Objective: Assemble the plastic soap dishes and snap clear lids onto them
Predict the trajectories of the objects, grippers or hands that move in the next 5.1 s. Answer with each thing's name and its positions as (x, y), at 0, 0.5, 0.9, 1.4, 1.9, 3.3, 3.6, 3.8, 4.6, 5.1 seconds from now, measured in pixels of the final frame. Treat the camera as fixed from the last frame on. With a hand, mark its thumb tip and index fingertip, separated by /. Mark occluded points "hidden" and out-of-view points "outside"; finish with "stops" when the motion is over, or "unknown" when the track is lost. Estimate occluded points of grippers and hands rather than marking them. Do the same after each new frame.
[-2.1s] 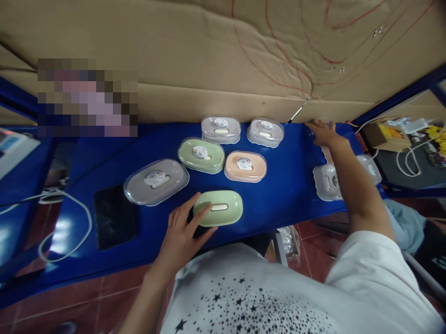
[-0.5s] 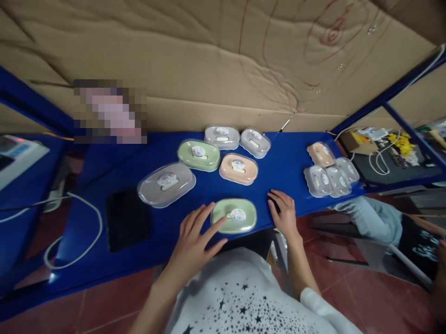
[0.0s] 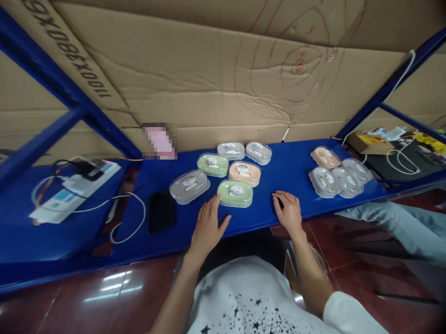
green soap dish body: (235, 193) (235, 193) (235, 193) (235, 193) (235, 193) (239, 196) (238, 195) (237, 197) (235, 197) (228, 185)
grey soap dish body: (259, 153) (259, 153) (259, 153) (259, 153) (259, 153) (259, 153) (257, 160) (254, 161) (248, 153) (248, 153)
clear lid with sticker: (236, 191) (236, 191) (236, 191) (236, 191) (236, 191) (240, 196) (240, 196) (240, 195) (229, 181) (229, 181)
clear lid with sticker: (245, 170) (245, 170) (245, 170) (245, 170) (245, 170) (245, 170) (245, 170) (245, 170) (240, 163) (249, 151)
left hand: (227, 215)/(220, 194) (226, 216)/(223, 200) (225, 215)/(224, 200) (192, 181)/(182, 165) (178, 150)/(159, 137) (235, 207)/(236, 192) (234, 206)/(235, 193) (233, 202)/(233, 192) (235, 205)/(235, 203) (222, 199)/(232, 198)
right hand: (275, 197)/(272, 195) (276, 198)/(272, 195) (276, 199)/(273, 196) (276, 199)/(273, 196) (275, 198)/(272, 196) (260, 162)/(259, 152) (266, 155)/(264, 151) (261, 160)/(259, 157) (251, 171)/(246, 161) (261, 163)/(255, 158)

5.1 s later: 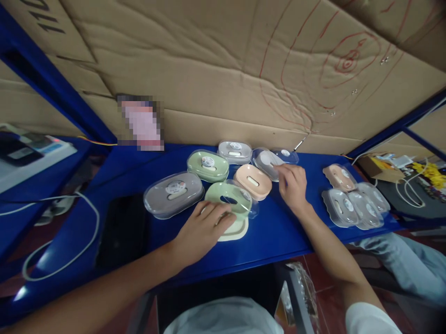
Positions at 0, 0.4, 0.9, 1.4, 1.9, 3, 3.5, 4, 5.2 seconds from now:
peach soap dish body: (252, 182) (250, 179) (253, 175) (290, 153) (317, 165) stops
grey soap dish body: (269, 164) (269, 164) (269, 164) (269, 164) (274, 165) (309, 185) stops
grey soap dish body: (235, 152) (235, 152) (235, 152) (235, 152) (235, 152) (246, 159) (249, 157) (251, 169) (284, 158)
large grey soap dish body: (174, 195) (174, 195) (174, 195) (174, 195) (174, 195) (174, 191) (184, 191) (188, 190) (191, 187)
clear lid with sticker: (266, 159) (273, 161) (273, 161) (273, 161) (284, 153) hidden hidden hidden hidden
clear lid with sticker: (235, 148) (235, 148) (235, 148) (235, 148) (235, 148) (246, 153) (247, 150) (249, 150) hidden
large clear lid with sticker: (174, 190) (174, 190) (174, 190) (174, 190) (174, 190) (175, 187) (184, 186) (190, 185) (194, 181)
cream soap dish tray: (233, 228) (222, 218) (241, 217) (239, 218) (238, 217) (239, 222) stops
left hand: (220, 219)/(234, 219) (234, 235)/(239, 223) (228, 228)/(236, 226) (227, 227)/(236, 226) (226, 232)/(236, 232) (201, 182)/(200, 173) (210, 180)/(211, 169) (237, 182)/(239, 172) (207, 180)/(197, 166)
right hand: (276, 176)/(267, 168) (254, 191)/(246, 183) (264, 186)/(257, 176) (294, 162)/(295, 156) (277, 171)/(276, 165) (252, 164)/(249, 152) (254, 156)/(253, 148) (254, 163)/(252, 148) (230, 158)/(224, 144)

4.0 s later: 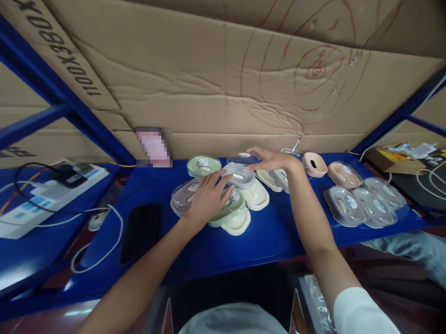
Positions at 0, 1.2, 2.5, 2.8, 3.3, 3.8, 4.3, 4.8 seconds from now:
grey soap dish body: (238, 174) (252, 161) stops
green soap dish body: (204, 167) (204, 167) (211, 163) (217, 165) (209, 168) (214, 164) (213, 164) (224, 164)
large grey soap dish body: (187, 198) (191, 195) (194, 193) (197, 193) (199, 194) (203, 193) (201, 191) (200, 195)
clear lid with sticker: (204, 164) (204, 164) (219, 161) (223, 160) (231, 159) hidden hidden hidden
large clear lid with sticker: (188, 193) (193, 190) (194, 187) (197, 188) (201, 190) (206, 189) (203, 187) (201, 191)
left hand: (230, 188)/(231, 179) (206, 189)/(197, 178) (203, 187)/(197, 174) (205, 181)/(200, 171) (216, 191)/(214, 178) (220, 198)/(218, 177) (222, 192)/(217, 175) (215, 186)/(209, 175)
right hand: (246, 169)/(245, 156) (224, 167)/(219, 155) (218, 166)/(220, 169) (228, 157)/(230, 164) (213, 176)/(214, 170) (225, 169)/(227, 166) (223, 164)/(226, 165) (224, 168)/(217, 158)

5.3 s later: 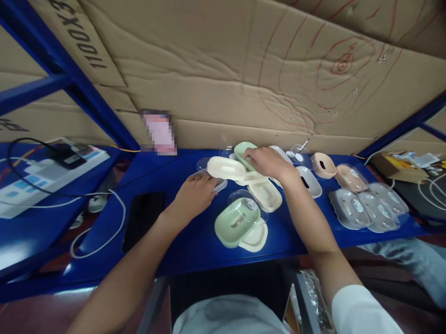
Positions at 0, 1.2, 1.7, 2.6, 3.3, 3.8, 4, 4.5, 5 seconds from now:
green soap dish body: (237, 222) (237, 222) (240, 221) (245, 175) (247, 184) (239, 188) (234, 180) (231, 204) (231, 204)
grey soap dish body: (309, 182) (309, 182) (309, 182) (309, 182) (309, 182) (323, 197) (317, 195) (291, 212) (301, 183)
grey soap dish body: (280, 154) (289, 150) (299, 164) stops
green soap dish body: (245, 153) (279, 156) stops
large grey soap dish body: (208, 183) (215, 171) (186, 188) stops
clear lid with sticker: (248, 205) (248, 205) (248, 205) (265, 224) (262, 162) (273, 183) (273, 183) (273, 183) hidden
large clear lid with sticker: (208, 173) (218, 163) stops
cream soap dish tray: (254, 237) (254, 237) (254, 237) (243, 240) (241, 164) (245, 173) (257, 181) (254, 182) (257, 153)
left hand: (213, 193)/(218, 183) (222, 182)/(229, 175) (242, 245)/(249, 218) (235, 185)/(240, 181) (230, 184)/(230, 164) (237, 192)/(239, 172) (241, 197)/(247, 180) (252, 218)/(265, 202) (248, 175)/(261, 168)
right hand: (250, 160)/(243, 160) (289, 161)/(288, 151) (264, 203)/(258, 189) (262, 260)/(251, 251) (265, 173)/(254, 168) (293, 190)/(295, 174) (309, 210)/(312, 197) (275, 224)/(280, 212) (284, 202)/(284, 188)

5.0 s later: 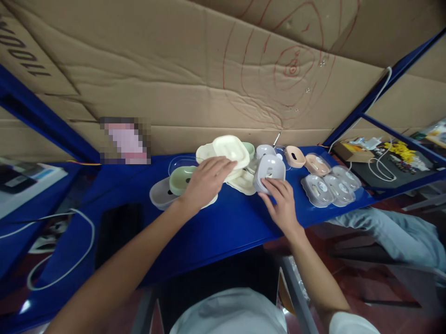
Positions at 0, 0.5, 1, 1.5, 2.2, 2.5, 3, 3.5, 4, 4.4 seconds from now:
grey soap dish body: (270, 173) (235, 172) stops
grey soap dish body: (317, 190) (317, 190) (283, 199) (253, 216) (252, 225) (245, 218) (271, 163) (259, 152) stops
grey soap dish body: (339, 189) (339, 189) (339, 189) (339, 189) (339, 189) (339, 189) (339, 189) (333, 186) (275, 205) (265, 210)
clear lid with sticker: (319, 187) (319, 187) (284, 196) (255, 213) (247, 169) (245, 175) stops
clear lid with sticker: (341, 187) (341, 187) (341, 187) (341, 187) (341, 187) (341, 187) (341, 187) (334, 184) (276, 202) (267, 178)
cream soap dish tray: (231, 151) (216, 153) stops
cream soap dish tray: hidden hidden hidden hidden hidden (245, 229) (245, 232) (244, 214) (242, 216) (237, 219)
left hand: (224, 172)/(235, 164) (213, 173)/(215, 156) (214, 189)/(216, 182) (244, 243)/(250, 219) (246, 238)/(247, 236) (241, 234)/(243, 219) (243, 237)/(244, 226) (251, 239)/(248, 217) (253, 243)/(256, 225) (252, 242)/(256, 223)
right hand: (260, 193)/(259, 180) (267, 163)/(269, 151) (283, 209)/(286, 192) (255, 229)/(254, 207) (255, 181)/(252, 166) (251, 241)/(245, 223) (273, 181)/(268, 173) (318, 184)/(330, 176) (284, 208)/(279, 194) (264, 182)/(258, 176)

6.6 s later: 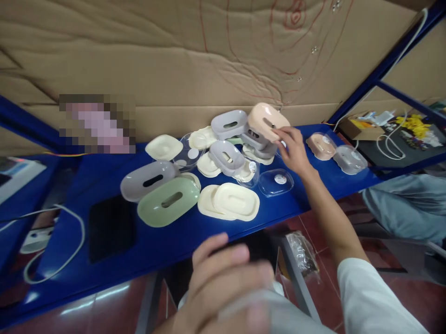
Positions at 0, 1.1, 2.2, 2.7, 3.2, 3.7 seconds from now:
peach soap dish body: (268, 122) (223, 143) stops
grey soap dish body: (350, 160) (350, 160) (350, 160) (336, 164) (325, 163) (319, 164)
peach soap dish body: (321, 146) (304, 154) (283, 139) (286, 143) stops
clear lid with sticker: (323, 143) (308, 150) (312, 138) stops
clear lid with sticker: (351, 158) (351, 158) (351, 158) (338, 161) (355, 166) (353, 167)
left hand: (253, 282)/(264, 268) (233, 220)/(236, 202) stops
right hand: (277, 143)/(273, 131) (310, 145)/(313, 138) (291, 142)/(288, 136) (346, 160)/(344, 159) (344, 155)/(340, 156) (318, 163)/(318, 161)

